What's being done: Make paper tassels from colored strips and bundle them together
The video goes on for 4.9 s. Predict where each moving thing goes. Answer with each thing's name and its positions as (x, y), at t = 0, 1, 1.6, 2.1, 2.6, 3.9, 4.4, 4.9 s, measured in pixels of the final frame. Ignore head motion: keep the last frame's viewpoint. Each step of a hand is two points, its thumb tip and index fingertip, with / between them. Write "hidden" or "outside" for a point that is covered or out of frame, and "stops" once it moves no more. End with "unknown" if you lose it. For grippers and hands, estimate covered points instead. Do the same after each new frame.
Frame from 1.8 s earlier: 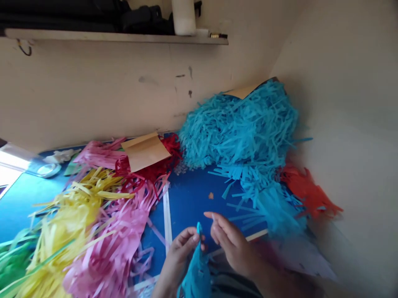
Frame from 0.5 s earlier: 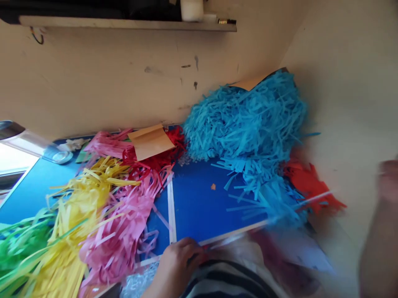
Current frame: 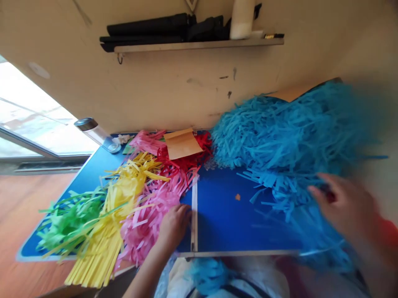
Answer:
pink fringed paper sheet: hidden (152, 207) (150, 209) (147, 215) (139, 194) (46, 202) outside outside
stack of pink fringed paper: (151, 217) (145, 218) (143, 222) (149, 225) stops
left hand: (191, 215)/(194, 212) (157, 217)/(153, 214) (155, 216)/(157, 216) (147, 208)/(142, 215) (128, 188)/(122, 193) (12, 213)/outside unknown
right hand: (293, 189)/(290, 181) (164, 199)/(167, 205) (157, 192)/(165, 204) (157, 219)/(156, 212) unknown

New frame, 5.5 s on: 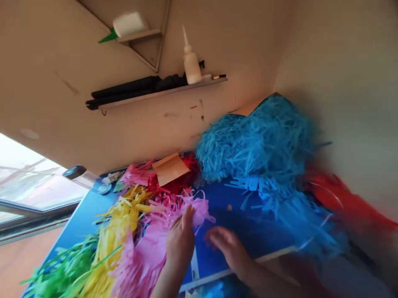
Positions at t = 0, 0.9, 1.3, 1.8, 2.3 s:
pink fringed paper sheet: (193, 209) (213, 216) (217, 218) (213, 224) (218, 225)
left hand: (184, 224)/(192, 205) (213, 239)/(222, 224) (215, 241)/(221, 227) (218, 243)/(225, 233) (163, 255)/(162, 246)
right hand: (208, 238)/(202, 237) (229, 237)/(219, 227) (255, 202)/(252, 195) (226, 232)/(223, 224) (230, 232)/(228, 233)

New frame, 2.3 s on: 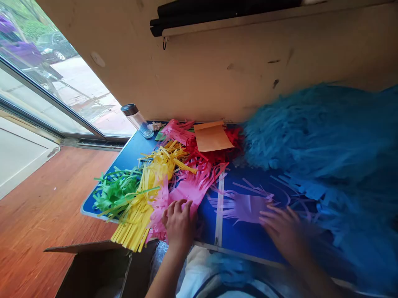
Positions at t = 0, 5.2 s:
pink fringed paper sheet: (249, 208) (177, 210)
left hand: (191, 208)/(191, 201) (170, 250)/(171, 268)
right hand: (263, 222)/(258, 220) (195, 213)/(186, 209)

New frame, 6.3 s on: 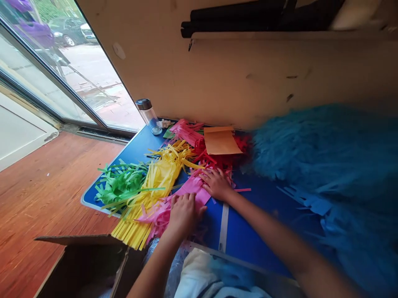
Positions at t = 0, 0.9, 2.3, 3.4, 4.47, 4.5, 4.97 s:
pink fringed paper sheet: (190, 195) (195, 193) (193, 193) (193, 192) (195, 185) (194, 186) (184, 181)
left hand: (201, 206)/(196, 200) (200, 206)/(201, 208) (201, 203)/(199, 202) (200, 201)/(197, 199) (193, 196)/(190, 195) (193, 197)/(189, 195) (168, 177)/(165, 178)
right hand: (202, 185)/(199, 176) (220, 201)/(216, 197) (213, 211)/(208, 204) (209, 210)/(202, 198) (195, 217)/(194, 204) (194, 219)/(194, 205) (189, 220)/(194, 200)

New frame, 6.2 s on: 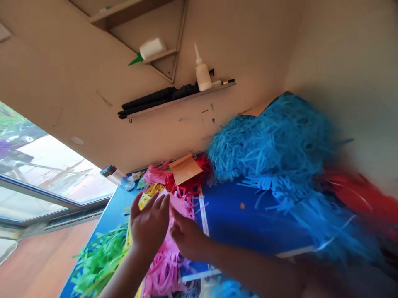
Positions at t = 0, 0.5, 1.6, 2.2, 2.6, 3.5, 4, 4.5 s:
pink fringed paper sheet: (174, 207) (220, 207) (206, 229) stops
brown paper envelope: (185, 169) (185, 169) (185, 169) (181, 165) (182, 164) (180, 158) (181, 156) (184, 156)
bunch of dark red fringed paper: (194, 182) (194, 182) (194, 182) (188, 178) (191, 173) (197, 172) (197, 172) (198, 168)
left hand: (163, 205)/(170, 198) (199, 227)/(206, 215) (188, 241)/(196, 234) (189, 209)/(190, 202) (194, 181)/(197, 176) (190, 172)/(190, 163) (182, 166)/(181, 162) (199, 168)/(200, 171)
right hand: (172, 230)/(165, 207) (222, 209)/(218, 200) (216, 188)/(215, 189) (192, 173)/(192, 168) (197, 170)/(197, 173) (204, 166)/(202, 166) (208, 164)/(205, 162) (205, 163)/(202, 162)

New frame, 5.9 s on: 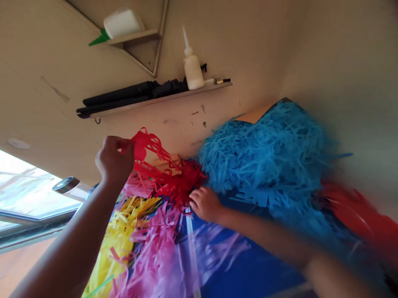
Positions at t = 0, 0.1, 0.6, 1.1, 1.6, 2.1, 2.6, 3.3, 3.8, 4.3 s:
pink fringed paper sheet: (190, 261) (187, 263) (174, 250) (178, 246) (171, 252) stops
red fringed paper sheet: (142, 149) (142, 154) (162, 182) (188, 215) (206, 238) (221, 252) (234, 263) (226, 255) (231, 255) (229, 252)
left hand: (130, 146)/(126, 145) (130, 153)/(124, 150) (150, 201)/(153, 186) unknown
right hand: (191, 212)/(190, 202) (193, 239)/(188, 222) (174, 257)/(170, 244) (184, 287)/(182, 251) outside/(205, 283) (230, 255)/(218, 234) (265, 284)/(256, 256) (249, 267)/(238, 265) (248, 260)/(245, 264) (238, 240)/(239, 243)

